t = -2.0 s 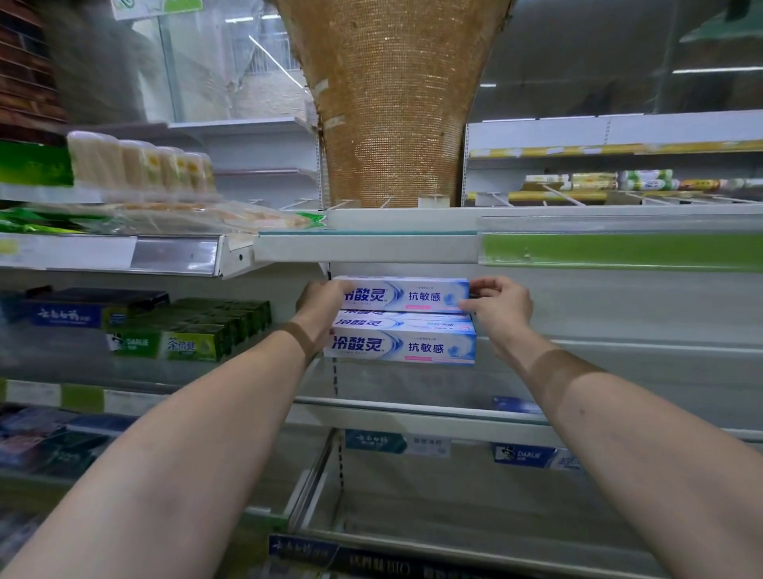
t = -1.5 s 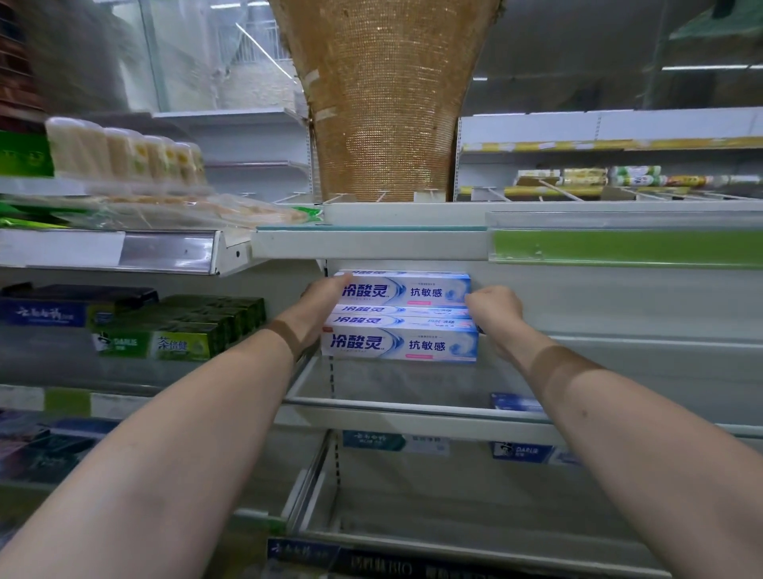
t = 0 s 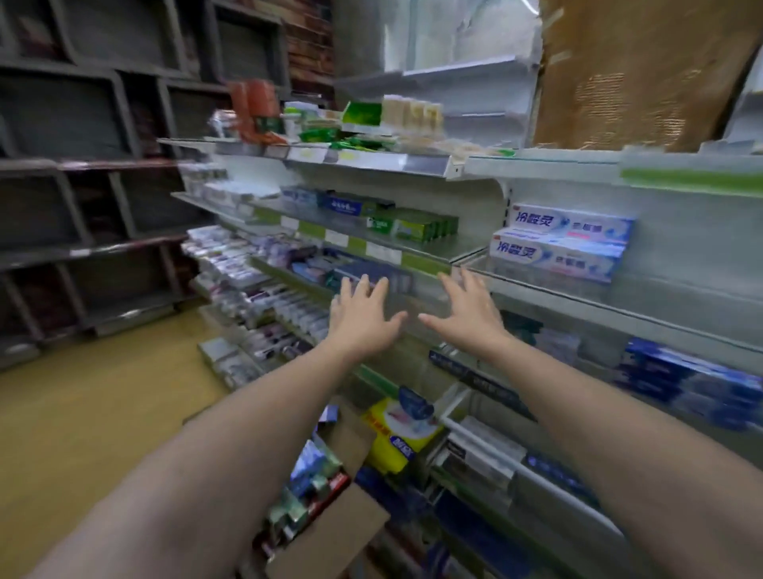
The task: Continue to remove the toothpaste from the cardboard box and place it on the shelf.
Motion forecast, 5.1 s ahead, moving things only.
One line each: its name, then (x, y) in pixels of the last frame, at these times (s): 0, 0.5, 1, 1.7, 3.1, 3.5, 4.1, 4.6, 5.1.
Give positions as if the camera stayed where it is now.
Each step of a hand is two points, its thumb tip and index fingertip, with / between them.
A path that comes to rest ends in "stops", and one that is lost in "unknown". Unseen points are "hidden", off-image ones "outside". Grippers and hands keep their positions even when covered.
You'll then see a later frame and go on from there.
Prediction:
white and blue toothpaste box: hidden (206, 450) (206, 450) (206, 450) (227, 406) (240, 343) (287, 273) (387, 243) (473, 238)
white and blue toothpaste box: hidden (302, 412) (302, 412) (302, 412) (288, 387) (283, 341) (337, 271) (451, 237) (563, 235)
left hand: (406, 307)/(382, 275) (263, 397)/(250, 365) (258, 459)/(244, 438) (255, 435)/(228, 433) (240, 414)/(222, 419) (253, 353)/(236, 351) (295, 281)/(284, 275) (394, 254)/(384, 242) (478, 253)/(469, 236)
right hand: (418, 311)/(442, 271) (285, 396)/(306, 357) (263, 474)/(282, 440) (297, 418)/(304, 402) (289, 393)/(305, 395) (282, 349)/(297, 352) (330, 284)/(352, 284) (448, 255)/(468, 256) (566, 260)/(589, 257)

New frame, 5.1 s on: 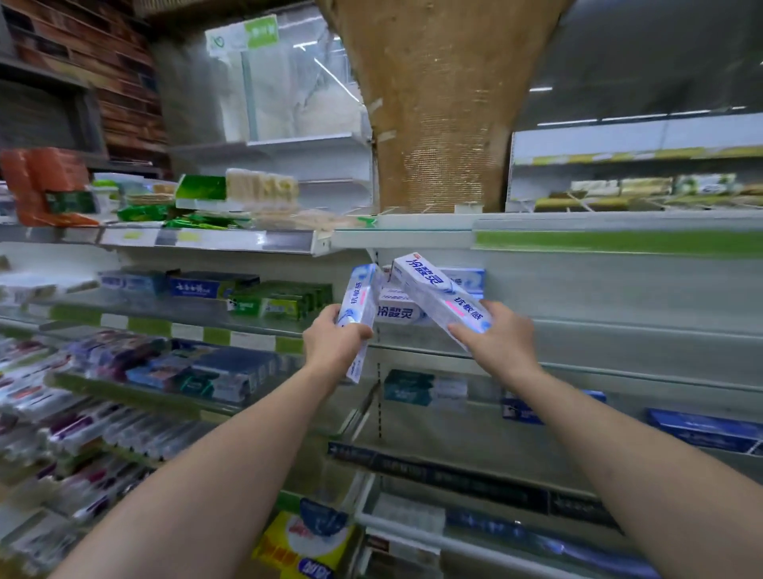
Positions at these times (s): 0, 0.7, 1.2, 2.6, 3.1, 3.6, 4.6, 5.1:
white and blue toothpaste box: (359, 313) (408, 312) (432, 316) (596, 322) (577, 315) (571, 313) (585, 315) (585, 315)
white and blue toothpaste box: (441, 296) (456, 286) (435, 288) (440, 290) stops
left hand: (367, 328)/(354, 310) (390, 337)/(394, 301) (399, 331)/(417, 296) (571, 330)/(565, 309) (561, 318)/(544, 301) (549, 305)/(527, 290) (468, 285)/(477, 273) (407, 291)/(380, 286)
right hand: (452, 322)/(469, 315) (481, 309)/(487, 273) (469, 307)/(476, 268) (638, 313)/(649, 305) (626, 315)/(626, 311) (634, 316)/(632, 319) (532, 287)/(537, 288) (489, 289)/(496, 294)

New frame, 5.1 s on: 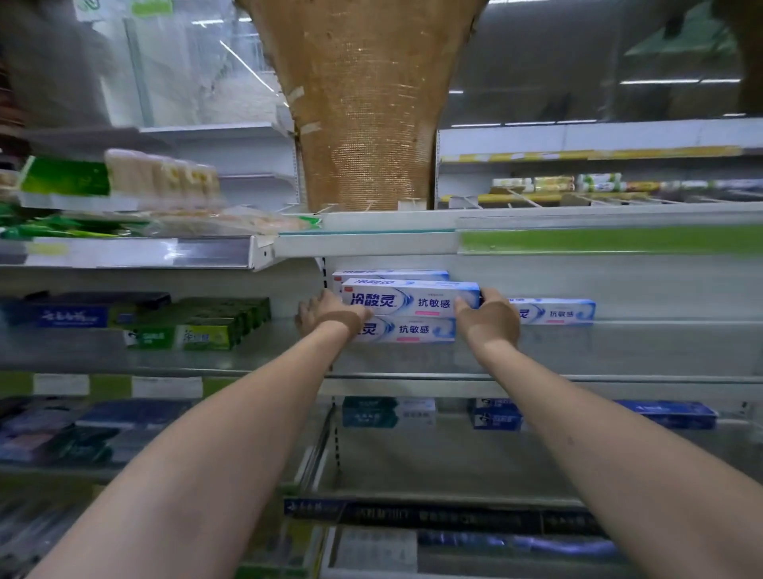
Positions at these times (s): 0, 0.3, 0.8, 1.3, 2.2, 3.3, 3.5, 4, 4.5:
white and blue toothpaste box: (411, 300) (395, 292) stops
left hand: (368, 303)/(333, 299) (354, 291)/(343, 291) (357, 285)/(347, 290) (363, 287)/(328, 291) (303, 385)/(266, 344) outside outside outside outside
right hand: (463, 295)/(468, 300) (443, 291)/(447, 302) (441, 292)/(437, 297) (418, 302)/(443, 293) (329, 404)/(343, 342) outside outside outside outside

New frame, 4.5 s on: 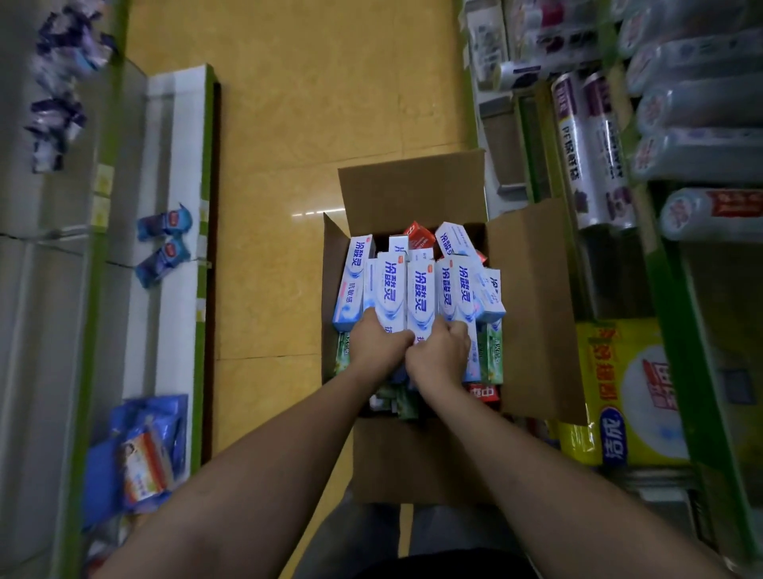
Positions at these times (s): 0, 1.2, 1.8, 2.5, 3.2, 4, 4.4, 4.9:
white and blue toothpaste box: (391, 298) (366, 201) hidden hidden hidden hidden hidden hidden
white and blue toothpaste box: (421, 304) (467, 297) hidden hidden hidden hidden hidden hidden
left hand: (410, 337)/(390, 318) (393, 220)/(365, 194) unknown
right hand: (417, 341)/(439, 314) (490, 330)/(511, 265) unknown

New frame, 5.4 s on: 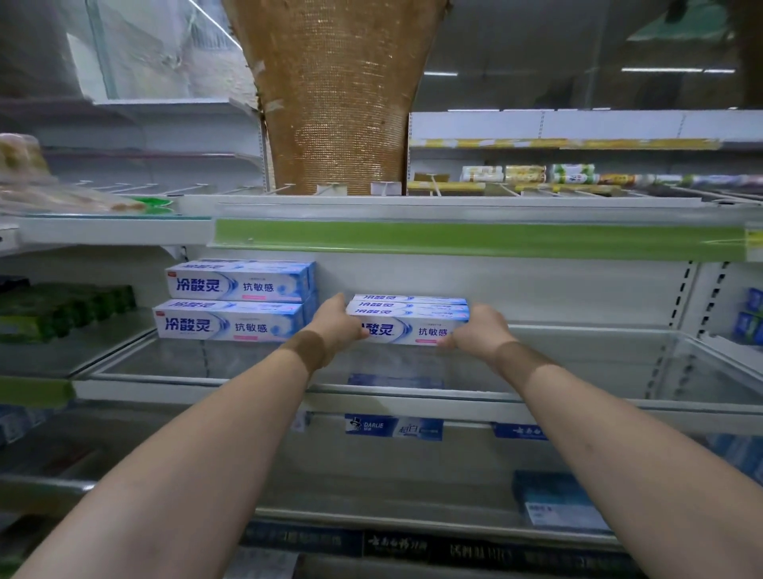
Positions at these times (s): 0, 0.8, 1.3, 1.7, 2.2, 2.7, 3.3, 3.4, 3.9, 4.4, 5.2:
white and blue toothpaste box: (408, 328) (411, 325) (409, 311) stops
left hand: (364, 333)/(359, 317) (363, 325)/(354, 285) (350, 316)/(325, 282) (84, 421)/(38, 374) outside outside outside outside outside outside outside
right hand: (438, 344)/(448, 322) (436, 337)/(458, 312) (356, 338)/(376, 289) (147, 419)/(170, 338) outside outside outside outside outside outside outside

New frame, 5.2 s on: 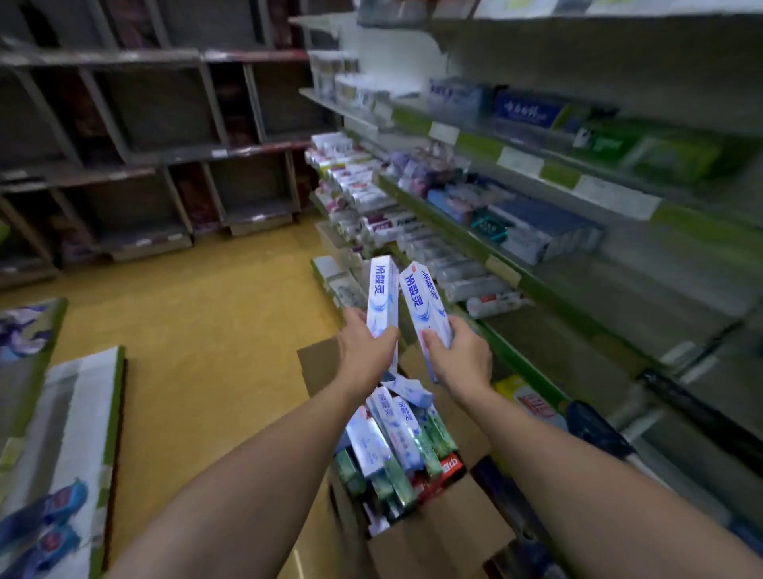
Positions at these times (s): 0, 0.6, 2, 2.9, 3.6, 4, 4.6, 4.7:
white and blue toothpaste box: (383, 304) (648, 263) outside hidden outside outside outside outside
white and blue toothpaste box: (426, 310) outside hidden hidden hidden hidden hidden hidden
left hand: (391, 325)/(369, 322) (704, 321)/(680, 259) unknown
right hand: (427, 326)/(435, 326) outside unknown

